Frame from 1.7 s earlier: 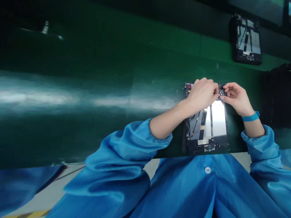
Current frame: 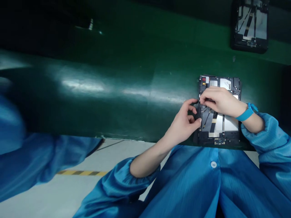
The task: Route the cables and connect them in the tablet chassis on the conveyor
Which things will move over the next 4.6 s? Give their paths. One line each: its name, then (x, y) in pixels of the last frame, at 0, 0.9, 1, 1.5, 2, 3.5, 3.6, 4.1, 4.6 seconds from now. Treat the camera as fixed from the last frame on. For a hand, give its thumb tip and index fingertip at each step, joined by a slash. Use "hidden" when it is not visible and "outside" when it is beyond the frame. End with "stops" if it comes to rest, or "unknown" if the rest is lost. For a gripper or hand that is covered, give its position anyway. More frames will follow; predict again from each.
open black tablet chassis: (219, 110) (217, 111) (218, 111) (217, 110) (219, 113) (107, 67) (99, 63) stops
open black tablet chassis: (251, 25) (251, 25) (251, 25) (251, 25) (251, 25) (251, 25) (251, 25) (251, 7) outside
left hand: (200, 121)/(198, 102) (200, 112)/(194, 102) (200, 112)/(195, 102) (201, 105)/(195, 100) (199, 101)/(196, 92) (99, 45)/(90, 31) (105, 31)/(96, 16) (183, 23)/(179, 20) (198, 31)/(188, 31)
right hand: (203, 101)/(202, 106) (202, 96)/(199, 99) (203, 94)/(198, 96) (202, 93)/(198, 94) (205, 88)/(202, 87) (219, 91)/(219, 80) (217, 93)/(215, 84) (212, 94)/(208, 85) (230, 82)/(228, 78)

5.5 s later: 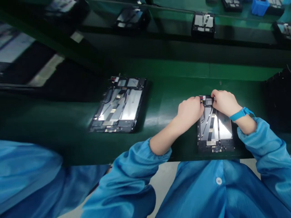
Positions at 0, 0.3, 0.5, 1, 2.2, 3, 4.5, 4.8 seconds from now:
left hand: (200, 105)/(198, 105) (202, 103)/(203, 105) (196, 104)/(197, 106) (195, 110)/(196, 107) (198, 109)/(198, 109) (199, 104)/(199, 105) (221, 106)/(220, 108) (221, 106)/(220, 108)
right hand: (217, 101)/(212, 98) (216, 98)/(214, 100) (215, 98)/(212, 100) (215, 106)/(211, 108) (215, 113)/(211, 115) (223, 102)/(221, 100) (228, 109)/(229, 105) (228, 109)/(230, 106)

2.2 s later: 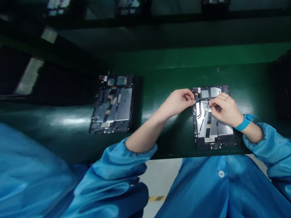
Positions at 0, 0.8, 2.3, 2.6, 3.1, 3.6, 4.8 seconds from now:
left hand: (194, 102)/(194, 102) (195, 97)/(196, 98) (220, 98)/(220, 100) (220, 97)/(220, 99) (220, 96)/(221, 99) (221, 93)/(221, 96) (222, 92)/(222, 95)
right hand: (214, 106)/(209, 108) (222, 93)/(220, 91) (228, 100)/(229, 96) (229, 100)/(231, 96) (229, 98)/(234, 94) (224, 97)/(226, 90) (226, 97)/(228, 91)

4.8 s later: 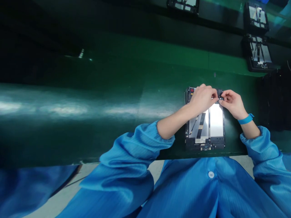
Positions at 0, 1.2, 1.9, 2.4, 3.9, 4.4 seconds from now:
left hand: (216, 98)/(215, 100) (187, 113)/(187, 112) (190, 130)/(187, 115) (189, 122)/(184, 113) (186, 114)/(182, 108) (187, 106)/(182, 98)
right hand: (219, 102)/(222, 97) (194, 115)/(191, 110) (192, 116)/(192, 117) (190, 112)/(189, 116) (191, 104)/(188, 108) (195, 98)/(190, 97)

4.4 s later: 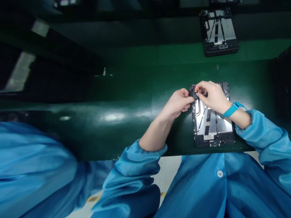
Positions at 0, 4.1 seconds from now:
open black tablet chassis: (212, 115) (121, 95)
open black tablet chassis: (219, 31) (212, 111)
right hand: (200, 94)/(195, 94) (207, 77)/(209, 81)

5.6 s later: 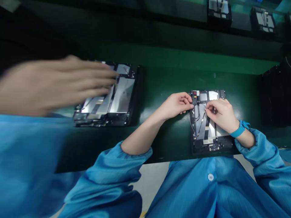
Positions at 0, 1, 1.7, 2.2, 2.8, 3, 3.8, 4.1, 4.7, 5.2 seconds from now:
left hand: (194, 108)/(191, 103) (192, 99)/(193, 103) (202, 111)/(202, 106) (217, 103)/(216, 103) (218, 101)/(217, 103) (217, 101)/(217, 103) (217, 97)/(217, 100) (218, 98)/(217, 100) (220, 97)/(219, 100) (220, 97)/(219, 100)
right hand: (209, 109)/(206, 111) (214, 107)/(211, 106) (222, 106)/(221, 104) (224, 104)/(226, 99) (225, 103)/(229, 98) (226, 103)/(229, 98) (221, 101)/(225, 96) (221, 102)/(226, 97) stops

